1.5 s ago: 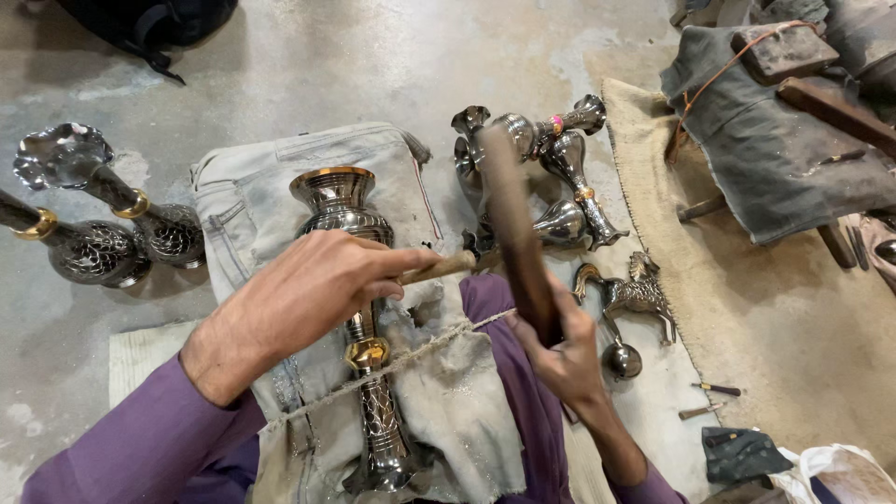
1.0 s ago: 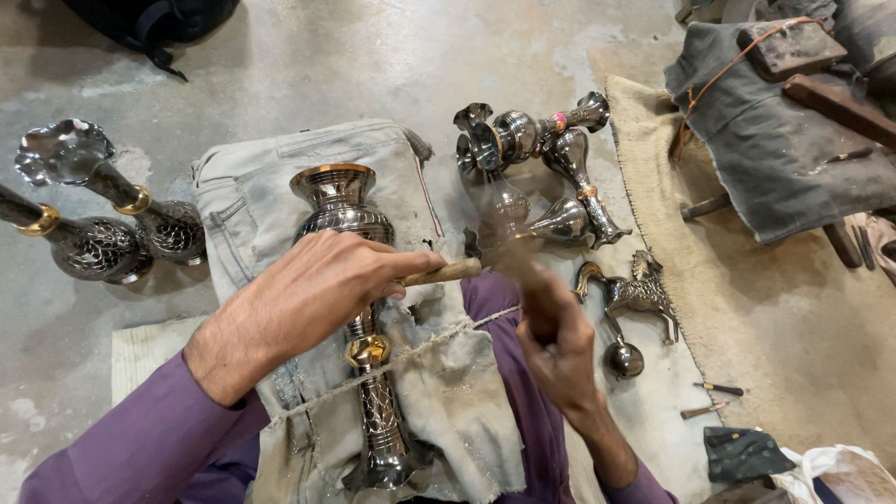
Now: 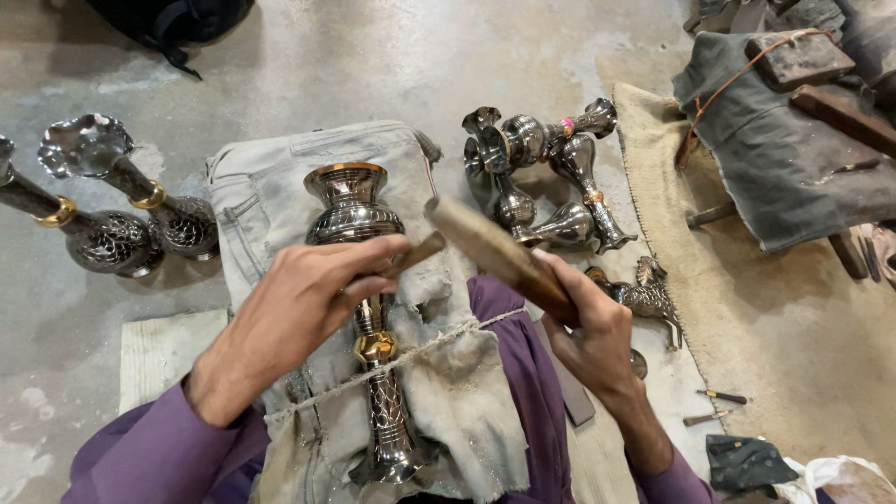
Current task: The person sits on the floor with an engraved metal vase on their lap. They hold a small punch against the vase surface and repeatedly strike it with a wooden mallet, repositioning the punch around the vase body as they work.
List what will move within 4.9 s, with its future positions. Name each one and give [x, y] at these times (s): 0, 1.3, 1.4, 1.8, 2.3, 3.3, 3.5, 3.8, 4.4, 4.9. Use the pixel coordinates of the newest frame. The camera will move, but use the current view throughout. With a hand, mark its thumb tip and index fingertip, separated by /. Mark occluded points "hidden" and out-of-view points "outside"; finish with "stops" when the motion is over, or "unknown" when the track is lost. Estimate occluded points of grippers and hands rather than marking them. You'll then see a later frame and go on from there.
long wooden mallet: [504, 259] [388, 145] [438, 195] [486, 159] [517, 222] [518, 275] [505, 273] [513, 266] [461, 183] [411, 171]
small wooden-handled punch: [413, 256] [356, 248] [366, 246] [395, 235] [427, 253] [432, 284] [426, 285] [388, 266] [333, 256] [331, 257]
left hand: [391, 290]/[408, 244] [373, 273]/[344, 230] [376, 272]/[356, 230] [385, 268]/[386, 217] [409, 286]/[425, 233] [403, 306]/[435, 268] [387, 293]/[435, 269] [373, 294]/[394, 248] [360, 285]/[330, 242] [359, 286]/[324, 245]
right hand: [549, 309]/[547, 257] [515, 200]/[475, 155] [524, 204]/[488, 151] [544, 243]/[525, 164] [542, 289]/[537, 219] [541, 308]/[554, 275] [525, 305]/[539, 274] [539, 309]/[543, 262] [503, 269]/[497, 207] [487, 188]/[434, 132]

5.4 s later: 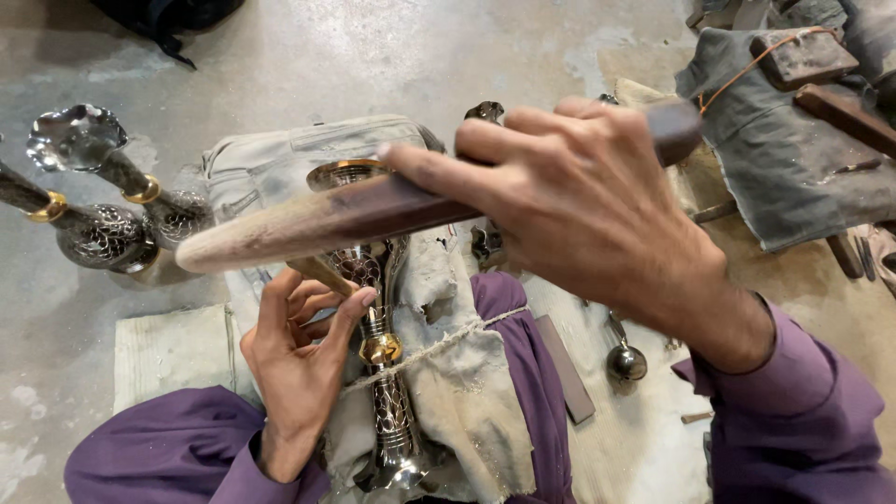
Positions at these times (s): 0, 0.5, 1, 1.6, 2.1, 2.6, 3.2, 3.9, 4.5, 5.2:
long wooden mallet: [420, 199] [477, 187] [365, 154] [462, 199] [489, 224] [515, 276] [411, 466] [598, 313] [519, 190] [488, 213]
small wooden-handled punch: [326, 276] [332, 264] [336, 261] [378, 253] [429, 248] [429, 256] [326, 346] [325, 261] [406, 242] [423, 242]
left hand: [361, 294]/[317, 265] [367, 287]/[322, 247] [369, 286]/[324, 245] [383, 283]/[363, 234] [413, 283]/[428, 234] [402, 292]/[447, 250] [360, 369]/[331, 331] [342, 296]/[316, 240] [393, 274]/[401, 218] [407, 274]/[424, 226]
right hand: [461, 183]/[389, 151] [511, 193]/[462, 149] [479, 189]/[414, 99] [521, 198]/[473, 152] [540, 267]/[533, 221] [532, 325]/[537, 292] [429, 472]/[415, 434] [499, 364]/[524, 344] [512, 299]/[532, 256] [532, 282]/[542, 219]

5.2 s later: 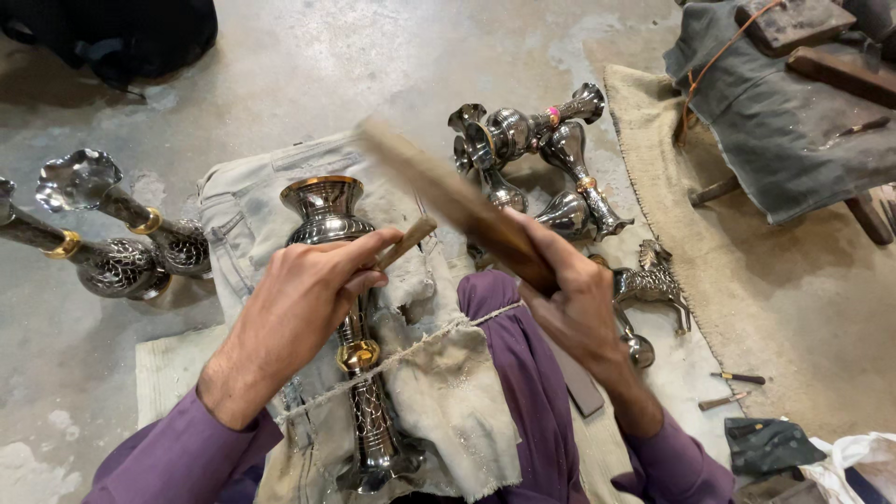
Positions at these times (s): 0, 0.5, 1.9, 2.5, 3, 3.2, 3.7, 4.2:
long wooden mallet: [469, 213] [530, 260] [571, 268] [474, 217] [467, 223] [473, 216] [418, 214] [427, 220]
small wooden-handled punch: [402, 246] [416, 270] [426, 276] [407, 255] [389, 249] [342, 254] [331, 265] [360, 257]
left hand: [389, 278]/[402, 231] [384, 287]/[421, 249] [385, 278]/[431, 256] [380, 286]/[402, 238] [373, 282]/[386, 237] [351, 276]/[337, 233] [347, 283]/[316, 247] [355, 274]/[350, 232]
right hand: [521, 276]/[520, 214] [506, 313]/[518, 274] [508, 302]/[521, 271] [522, 275]/[527, 228] [532, 279]/[521, 227] [519, 274]/[514, 215] [501, 235]/[470, 177] [508, 240]/[496, 179]

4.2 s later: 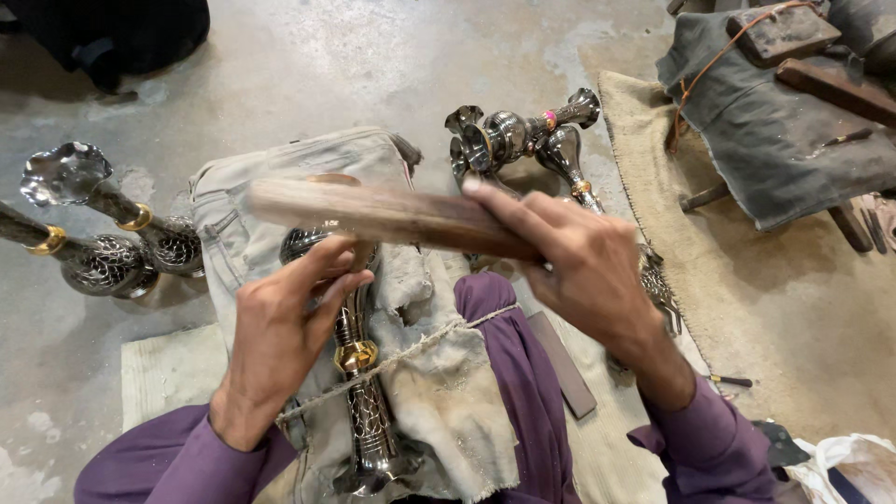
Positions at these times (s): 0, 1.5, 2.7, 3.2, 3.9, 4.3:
long wooden mallet: [427, 221] [548, 211] [490, 267] [494, 258] [471, 231] [560, 167]
small wooden-handled punch: [358, 258] [417, 249] [428, 275] [433, 271] [409, 250] [397, 245]
left hand: [353, 274]/[349, 232] [382, 273]/[419, 233] [386, 269]/[442, 253] [383, 272]/[449, 252] [379, 276]/[408, 238] [379, 275]/[393, 226]
right hand: [507, 242]/[497, 182] [511, 276]/[528, 228] [492, 303]/[500, 285] [495, 301]/[505, 284] [517, 273]/[521, 227] [522, 255]/[525, 191]

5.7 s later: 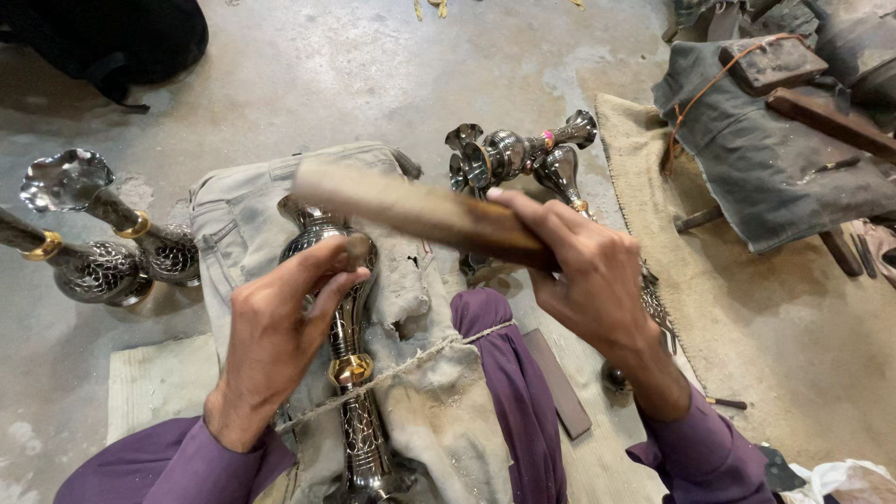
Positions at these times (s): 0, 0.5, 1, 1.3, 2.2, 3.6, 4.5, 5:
long wooden mallet: [441, 217] [455, 131] [473, 113] [483, 197] [437, 271] [555, 264] [425, 221] [419, 224]
small wooden-handled punch: [356, 255] [357, 249] [368, 244] [397, 248] [419, 271] [425, 269] [380, 251] [371, 257]
left hand: [354, 278]/[348, 236] [352, 274]/[344, 233] [366, 274]/[359, 223] [375, 275]/[398, 228] [392, 294]/[430, 261] [378, 270]/[440, 247] [366, 281]/[371, 229] [356, 285]/[362, 235]
right hand: [525, 251]/[501, 193] [503, 227]/[496, 168] [500, 226]/[491, 157] [511, 250]/[508, 191] [476, 328]/[470, 269] [494, 309]/[507, 282] [488, 269]/[485, 200] [486, 263]/[473, 204]

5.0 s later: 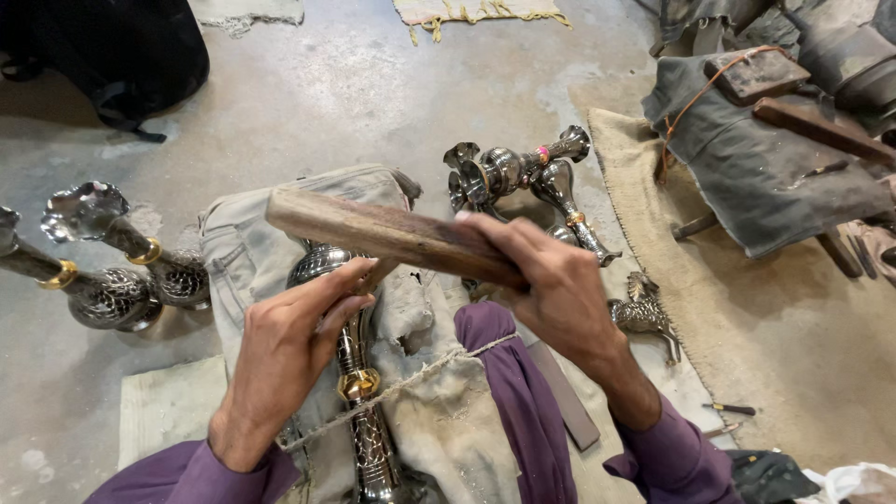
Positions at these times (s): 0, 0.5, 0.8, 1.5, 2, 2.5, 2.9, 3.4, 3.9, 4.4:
long wooden mallet: [420, 241] [396, 230] [409, 226] [499, 226] [520, 240] [476, 181] [456, 130] [359, 154] [327, 208] [326, 217]
small wooden-handled punch: [375, 274] [368, 271] [358, 270] [396, 266] [406, 273] [359, 261] [346, 259] [332, 259] [310, 274] [317, 274]
left hand: [361, 302]/[366, 253] [354, 298]/[356, 252] [343, 298]/[344, 255] [376, 294]/[400, 253] [378, 296]/[416, 260] [352, 284]/[356, 237] [342, 289]/[335, 239] [340, 287]/[323, 246] [337, 285]/[297, 254] [341, 286]/[303, 258]
right hand: [487, 277]/[471, 220] [489, 263]/[455, 205] [491, 284]/[474, 223] [487, 321]/[510, 285] [503, 309]/[519, 282] [508, 274]/[531, 218] [505, 245]/[507, 159] [475, 229]/[437, 163] [471, 237]/[416, 163] [439, 228]/[369, 162]

